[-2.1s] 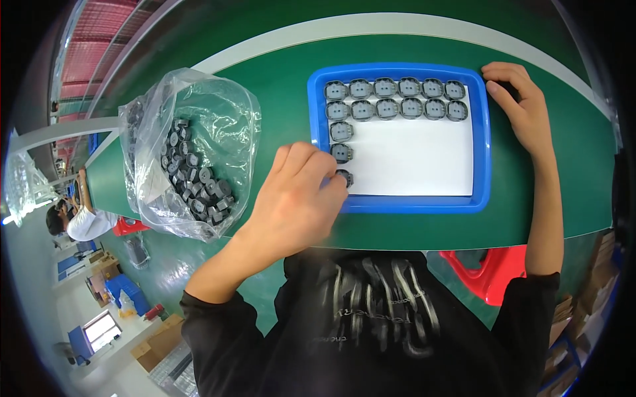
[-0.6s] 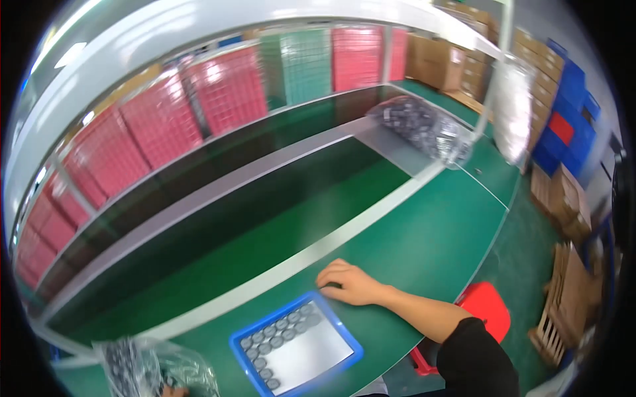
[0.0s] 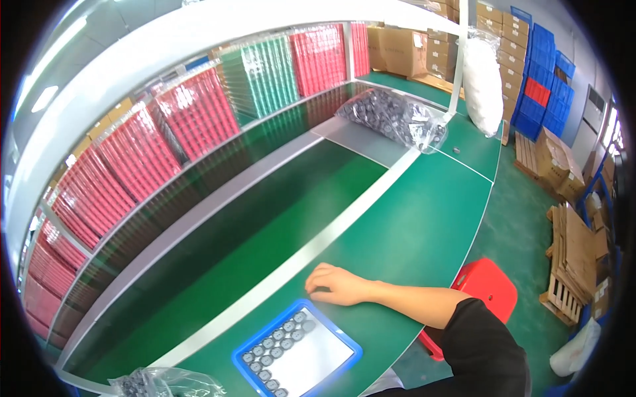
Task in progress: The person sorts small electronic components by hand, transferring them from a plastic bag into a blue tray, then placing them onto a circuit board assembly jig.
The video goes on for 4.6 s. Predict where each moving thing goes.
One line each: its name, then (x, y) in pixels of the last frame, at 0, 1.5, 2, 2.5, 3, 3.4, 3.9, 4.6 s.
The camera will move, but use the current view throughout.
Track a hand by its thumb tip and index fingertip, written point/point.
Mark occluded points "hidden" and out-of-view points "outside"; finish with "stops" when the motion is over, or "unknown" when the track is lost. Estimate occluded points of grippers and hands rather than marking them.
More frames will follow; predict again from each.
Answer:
left hand: outside outside (282, 377)/(282, 370) (279, 374)/(277, 370) outside outside outside/(208, 396) outside/(216, 388)
right hand: (314, 298)/(312, 293) (304, 268)/(306, 266) (306, 263)/(305, 261) (305, 262)/(304, 259) (310, 254)/(308, 252) (308, 274)/(308, 270) (306, 273)/(308, 271) (320, 260)/(319, 258)

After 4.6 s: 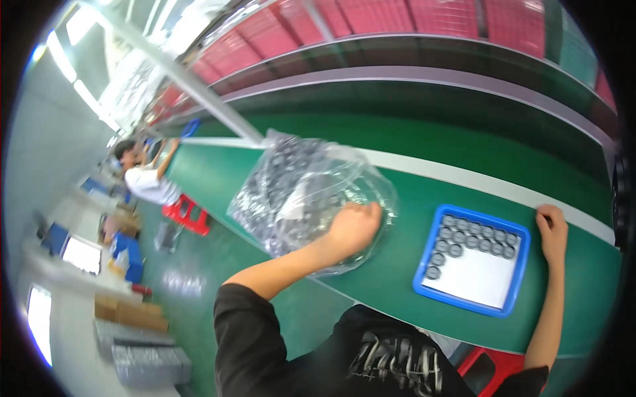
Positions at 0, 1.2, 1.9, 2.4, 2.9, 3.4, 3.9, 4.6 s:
gray round plastic component: hidden (375, 213) (418, 240) (453, 263) (449, 258) stops
left hand: (368, 224)/(373, 209) (373, 219)/(375, 216) (373, 217)/(367, 220) (439, 274)/(448, 269) (428, 262)/(422, 259) (350, 219)/(343, 210) (357, 227)/(359, 221) (427, 292)/(435, 285)

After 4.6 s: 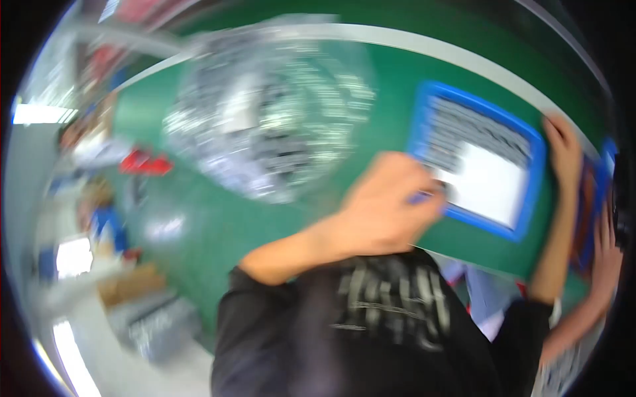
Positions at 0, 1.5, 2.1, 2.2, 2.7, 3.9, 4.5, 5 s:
gray round plastic component: hidden (289, 125) (475, 204) hidden hidden (482, 162) (478, 158) (484, 159)
gray round plastic component: hidden hidden hidden hidden hidden (315, 159) (345, 150) (363, 135)
left hand: (430, 207)/(442, 199) (298, 127)/(294, 122) (457, 200)/(464, 189) (438, 203)/(444, 186) (305, 151)/(298, 135) (307, 167)/(320, 147) (344, 149)/(348, 133) (346, 150)/(354, 135)
right hand: (558, 133)/(557, 126) (539, 140)/(542, 137) (473, 209)/(477, 195) (456, 216)/(459, 197) (494, 167)/(499, 161) (480, 182)/(484, 173) (477, 174)/(480, 161) (547, 122)/(550, 113)

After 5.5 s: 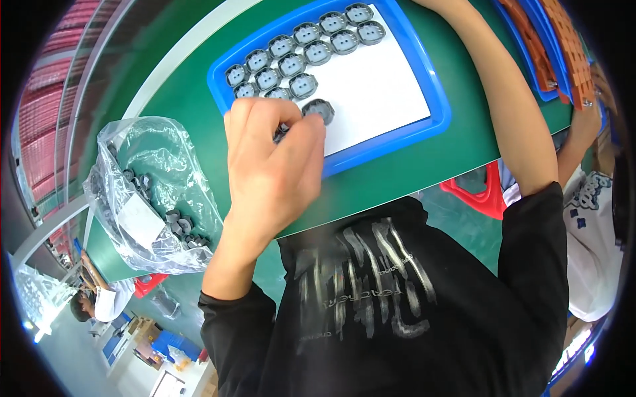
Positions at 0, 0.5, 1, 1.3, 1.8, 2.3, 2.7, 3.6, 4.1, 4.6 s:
gray round plastic component: hidden hidden hidden hidden hidden (163, 193) (273, 140) (327, 116) (340, 93) (348, 131)
gray round plastic component: hidden hidden hidden (167, 153) (162, 165) stops
gray round plastic component: hidden hidden hidden hidden (169, 188) (204, 195) stops
left hand: (310, 135)/(315, 126) (232, 152)/(224, 136) (157, 184)/(144, 166) (181, 172)/(170, 156) (177, 187)/(171, 181) (170, 193)/(155, 181) (277, 156)/(270, 143) (323, 145)/(329, 136) (317, 126)/(337, 105) (334, 149)/(342, 138)

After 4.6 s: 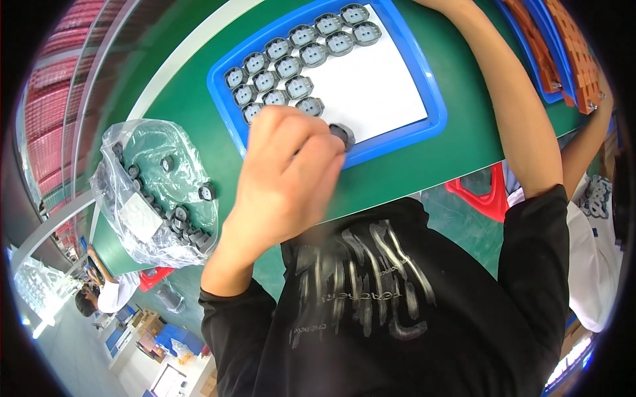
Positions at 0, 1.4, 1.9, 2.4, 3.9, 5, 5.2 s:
gray round plastic component: (340, 136) (320, 134) stops
gray round plastic component: (167, 164) hidden (165, 162) (166, 157) (326, 79) stops
left hand: (327, 153)/(333, 143) (209, 182)/(191, 172) (170, 171)/(162, 159) (177, 166)/(165, 153) (326, 98)/(318, 90) (160, 144)/(145, 137) (152, 159)/(143, 155)

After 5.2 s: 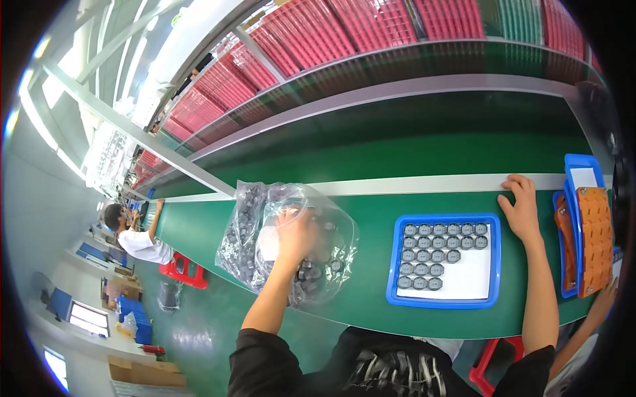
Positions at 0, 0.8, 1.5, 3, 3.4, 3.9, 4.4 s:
gray round plastic component: hidden (357, 234) (422, 273) (454, 276) stops
left hand: (312, 221)/(309, 213) (350, 238)/(345, 229) (413, 261)/(409, 254) (375, 268)/(373, 267) (370, 269)/(369, 267) (339, 273)/(344, 262) (362, 276)/(361, 264)
right hand: (505, 200)/(508, 187) (452, 224)/(442, 211) (433, 272)/(426, 256) (460, 285)/(461, 283) (464, 281)/(461, 275) (515, 270)/(515, 251) (531, 275)/(533, 258)

